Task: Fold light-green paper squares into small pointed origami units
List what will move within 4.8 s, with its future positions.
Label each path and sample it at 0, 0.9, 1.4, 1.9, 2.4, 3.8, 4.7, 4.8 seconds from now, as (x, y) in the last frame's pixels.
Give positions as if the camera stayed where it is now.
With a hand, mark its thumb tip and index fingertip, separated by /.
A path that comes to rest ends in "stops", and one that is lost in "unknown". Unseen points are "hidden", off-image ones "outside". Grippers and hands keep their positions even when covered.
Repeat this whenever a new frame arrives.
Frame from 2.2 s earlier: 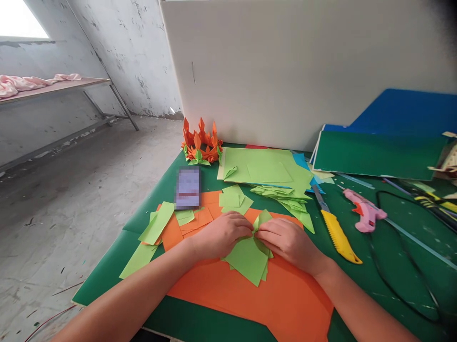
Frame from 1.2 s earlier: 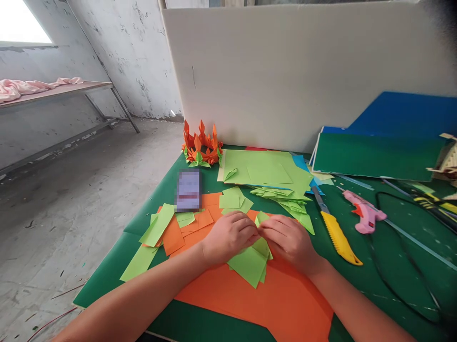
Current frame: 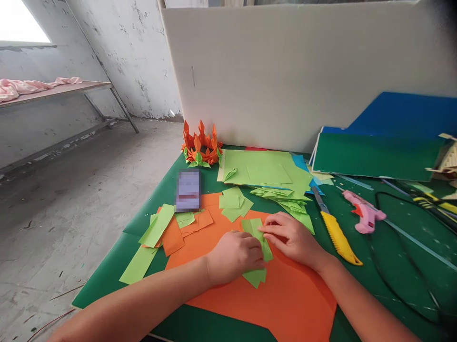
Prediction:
left hand: (270, 263)/(257, 259) (262, 252)/(261, 255) (262, 250)/(252, 229) (261, 252)/(250, 234) (262, 252)/(250, 234) (259, 251)/(250, 231) (239, 230)/(253, 230) (238, 230)/(251, 232)

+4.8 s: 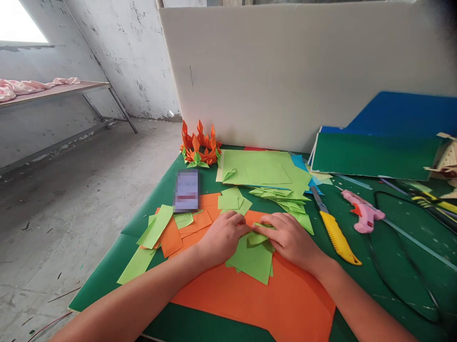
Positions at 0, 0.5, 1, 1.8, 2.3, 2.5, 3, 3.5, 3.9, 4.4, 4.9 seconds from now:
small light-green folded origami paper: (257, 236) (260, 233) (260, 230) (259, 228) stops
left hand: (237, 231)/(250, 232) (242, 237)/(256, 241) (240, 238)/(254, 241) (234, 238)/(252, 242) (234, 240)/(253, 243) (236, 241)/(253, 244) (236, 241)/(255, 244) (239, 243)/(257, 243) (242, 244)/(254, 247) (240, 247)/(258, 246) (240, 248)/(259, 243)
right hand: (270, 232)/(253, 228) (272, 225)/(263, 228) (268, 237)/(263, 238) (264, 239)/(266, 244) (263, 235)/(263, 238) (263, 234)/(264, 237) (262, 233)/(264, 236) (262, 232)/(263, 234) (261, 232)/(263, 234) (266, 233)/(264, 235) (277, 233)/(269, 241)

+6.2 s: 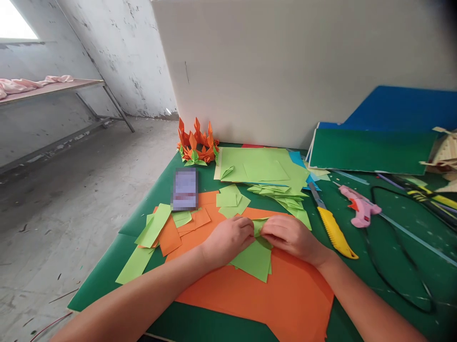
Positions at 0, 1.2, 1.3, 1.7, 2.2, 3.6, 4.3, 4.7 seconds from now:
left hand: (255, 238)/(252, 239) (253, 232)/(251, 240) (253, 231)/(251, 240) (252, 231)/(251, 237) (252, 230)/(251, 239) (238, 238)/(244, 241) (243, 238)/(249, 240) (244, 238)/(248, 242)
right hand: (265, 235)/(262, 238) (264, 230)/(266, 235) (264, 230)/(266, 235) (263, 230)/(267, 235) stops

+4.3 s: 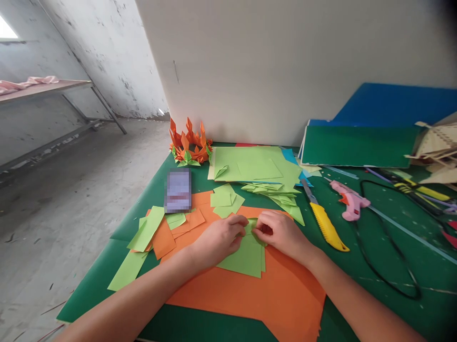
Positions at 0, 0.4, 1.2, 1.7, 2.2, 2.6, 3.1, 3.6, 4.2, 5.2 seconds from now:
left hand: (237, 237)/(244, 239) (238, 238)/(243, 241) (236, 239)/(240, 244) (235, 239)/(244, 240) (237, 239)/(239, 246) (233, 239)/(236, 245) (237, 240)/(236, 244) (245, 239)/(247, 242) (247, 243)/(251, 235) (247, 244)/(252, 240)
right hand: (257, 228)/(264, 234) (257, 228)/(265, 234) (257, 227)/(265, 234) (257, 228)/(266, 233) (256, 227)/(264, 233) (257, 228)/(263, 232) (264, 227)/(259, 234) (267, 216)/(256, 217) (264, 224)/(255, 221) (255, 220)/(254, 225)

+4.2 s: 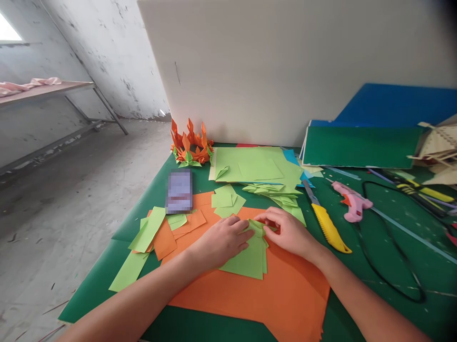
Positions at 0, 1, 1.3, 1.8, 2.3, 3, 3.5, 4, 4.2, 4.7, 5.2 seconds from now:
right hand: (266, 225)/(256, 222) (256, 221)/(256, 226) (257, 226)/(257, 232) (257, 227)/(257, 236) (257, 228)/(255, 236) (258, 229)/(253, 235) (261, 229)/(252, 230) (260, 225)/(263, 235) (261, 225)/(263, 236) (270, 224)/(265, 232) (261, 225)/(262, 233)

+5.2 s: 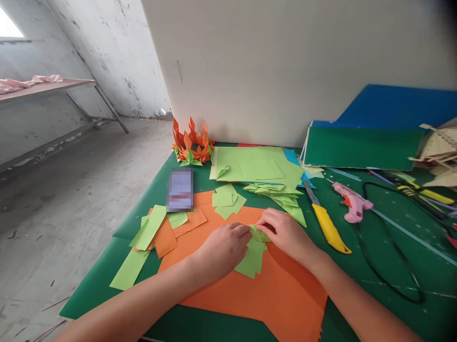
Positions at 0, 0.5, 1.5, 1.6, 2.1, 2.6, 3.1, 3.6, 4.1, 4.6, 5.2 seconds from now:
left hand: (247, 246)/(254, 242) (248, 246)/(254, 243) (243, 244)/(250, 239) (244, 245)/(250, 239) (243, 246)/(248, 242) (242, 243)/(248, 243) (241, 241)/(248, 240) (241, 235)/(250, 236) (239, 237)/(250, 236) (237, 235)/(247, 234) (234, 228)/(237, 233)
right hand: (261, 224)/(263, 232) (259, 225)/(261, 230) (257, 226)/(253, 231) (257, 226)/(252, 231) (255, 228)/(251, 234) (255, 228)/(253, 235) (255, 228)/(253, 236) (259, 228)/(256, 235) (261, 231)/(260, 238) (263, 237)/(263, 238) (261, 233)/(254, 233)

